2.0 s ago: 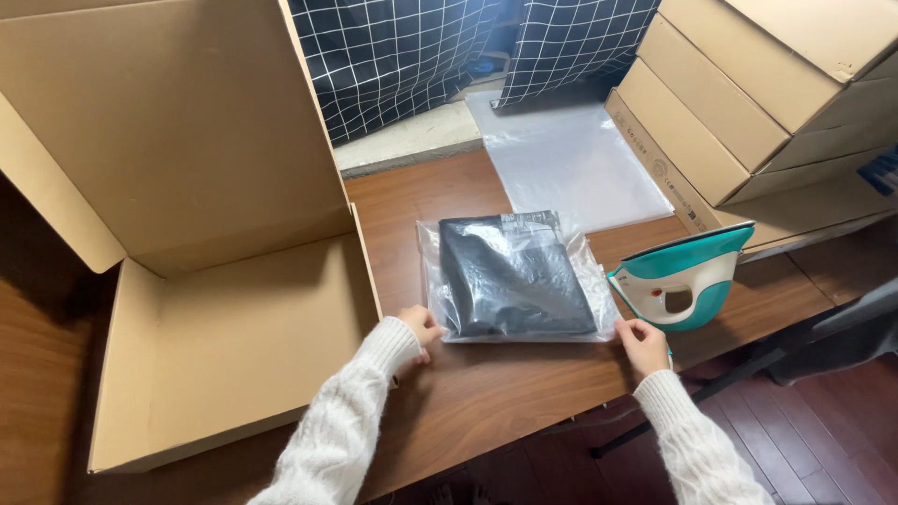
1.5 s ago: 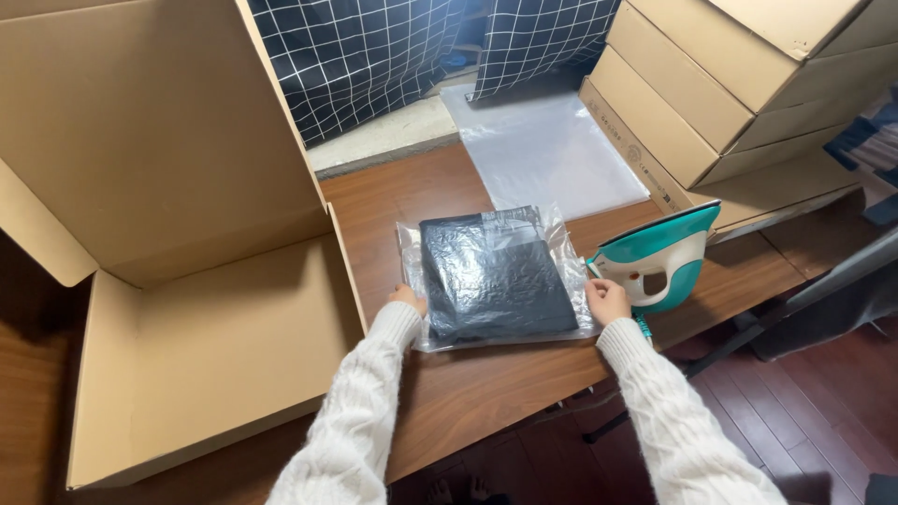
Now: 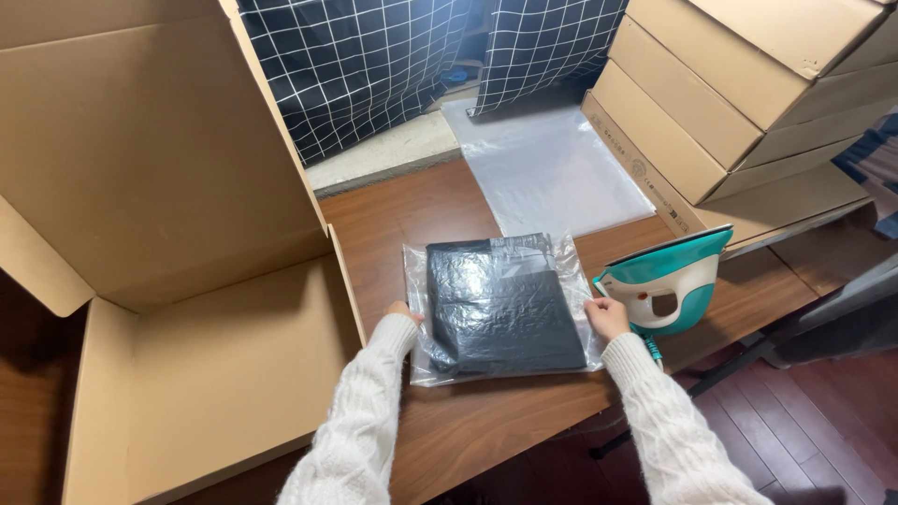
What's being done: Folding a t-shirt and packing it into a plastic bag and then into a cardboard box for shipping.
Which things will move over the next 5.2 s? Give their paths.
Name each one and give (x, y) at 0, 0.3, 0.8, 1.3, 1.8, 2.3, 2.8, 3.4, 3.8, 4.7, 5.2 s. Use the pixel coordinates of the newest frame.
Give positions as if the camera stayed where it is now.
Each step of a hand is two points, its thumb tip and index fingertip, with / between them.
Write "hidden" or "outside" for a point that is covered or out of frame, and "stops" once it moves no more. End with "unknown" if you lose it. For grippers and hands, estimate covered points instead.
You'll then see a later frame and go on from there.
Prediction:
dark t-shirt in clear plastic bag: (501, 307) (499, 309) (500, 298) (444, 271) (281, 328) (253, 345) (253, 345) (237, 355) (218, 360) (238, 306) (238, 306)
brown cardboard mailer box: (203, 311) (203, 311) (203, 311) (203, 311) (203, 311) (203, 311) (203, 311) (203, 311) (203, 311) (239, 309) (269, 261)
left hand: (423, 317)/(406, 317) (413, 313)/(403, 314) (417, 292)/(414, 295) (332, 283)/(328, 284) (156, 360)/(156, 361) (152, 371)/(151, 373) (154, 382)/(149, 374) (141, 437)/(117, 389) (137, 461)/(142, 428) (113, 404)/(113, 394) (158, 347)/(155, 337)
right hand: (583, 303)/(585, 305) (580, 296)/(579, 298) (579, 288)/(575, 287) (547, 256)/(538, 252) (384, 283)/(380, 285) (329, 301)/(331, 302) (343, 332)/(342, 315) (336, 354)/(339, 319) (324, 385)/(341, 382) (371, 288)/(373, 291) (392, 250)/(396, 257)

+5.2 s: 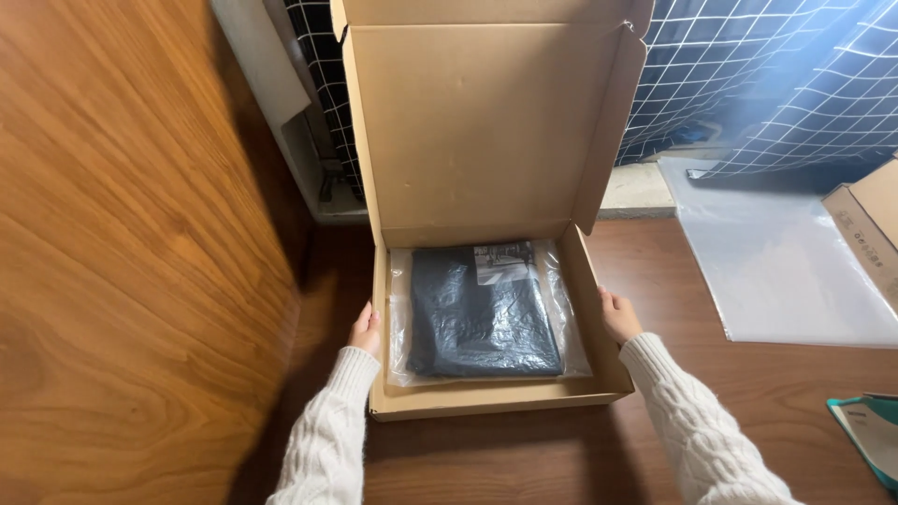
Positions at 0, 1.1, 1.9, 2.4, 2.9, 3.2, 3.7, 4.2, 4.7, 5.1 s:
brown cardboard mailer box: (484, 267) (489, 253) (502, 340) (494, 335) (495, 327) (504, 312) (507, 316) (498, 297) (501, 291) (502, 291)
left hand: (376, 314)/(369, 303) (313, 201)/(357, 201) (369, 341)/(397, 340) (379, 368)/(358, 347) (367, 357)/(363, 337) (341, 334)/(352, 303) (278, 309)/(313, 259) (299, 308)/(301, 249) (300, 299)/(301, 245) (298, 297)/(306, 240)
right hand: (602, 292)/(595, 298) (693, 177)/(630, 187) (633, 326)/(619, 315) (605, 341)/(613, 319) (630, 322)/(621, 307) (691, 287)/(638, 273) (787, 289)/(688, 230) (711, 276)/(694, 217) (710, 279)/(689, 218) (723, 277)/(688, 216)

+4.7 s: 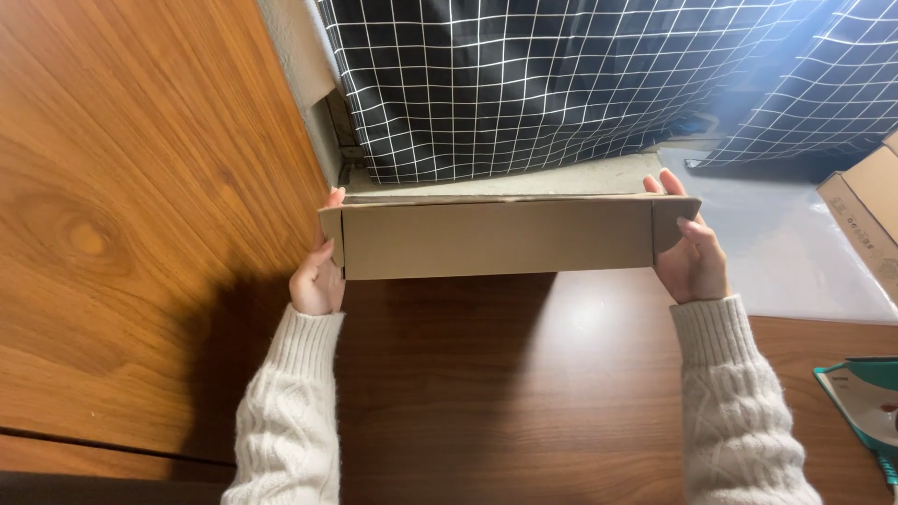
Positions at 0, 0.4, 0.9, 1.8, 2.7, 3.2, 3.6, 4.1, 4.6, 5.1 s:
brown cardboard mailer box: (498, 237) (499, 235) (500, 236) (501, 255) (482, 278) (478, 255) (501, 298) (516, 420) outside outside
left hand: (326, 240)/(328, 196) (325, 234)/(333, 190) (352, 270)/(335, 198) (349, 225)/(361, 238) (386, 313)/(379, 312) (370, 308)/(358, 296) (391, 373)/(372, 352) outside outside outside
right hand: (681, 226)/(666, 177) (690, 220)/(663, 173) (661, 245)/(662, 179) (662, 234)/(625, 236) (597, 302)/(599, 303) (613, 307)/(608, 294) (642, 334)/(629, 317) (661, 408)/(635, 383) outside/(606, 494) outside

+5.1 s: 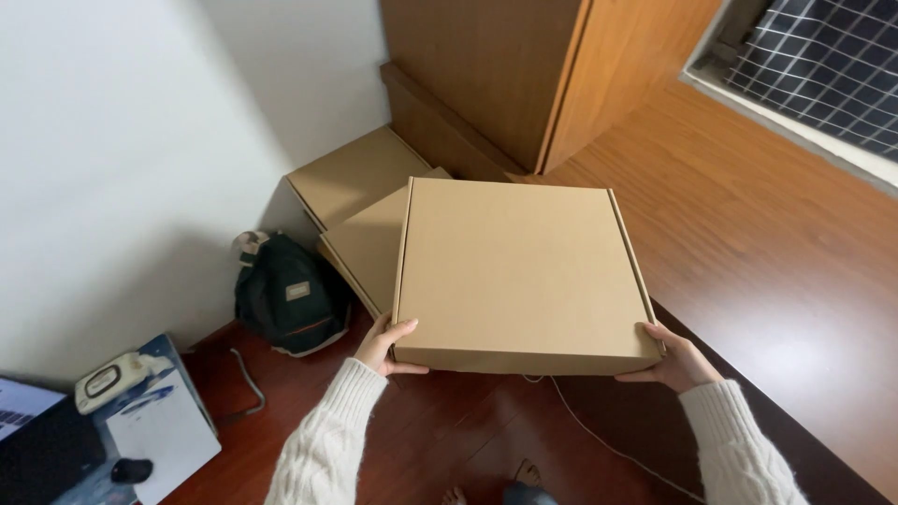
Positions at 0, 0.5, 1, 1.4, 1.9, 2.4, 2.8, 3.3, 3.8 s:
brown cardboard mailer box: (519, 275) (437, 262) (428, 240) (422, 232) (420, 223) stops
left hand: (420, 318)/(404, 307) (364, 327)/(349, 327) (384, 302)/(365, 316) (382, 289)/(364, 312) (395, 278)/(371, 298) (395, 288)/(370, 306) (396, 281)/(370, 299) (356, 276)/(335, 286) (361, 184)/(358, 180)
right hand: (644, 321)/(637, 313) (551, 255)/(551, 253) (517, 219)/(514, 220) (509, 213)/(510, 223) (502, 208)/(512, 215) (503, 211)/(519, 223) (506, 207)/(523, 224) (513, 200)/(529, 216) (590, 130)/(577, 138)

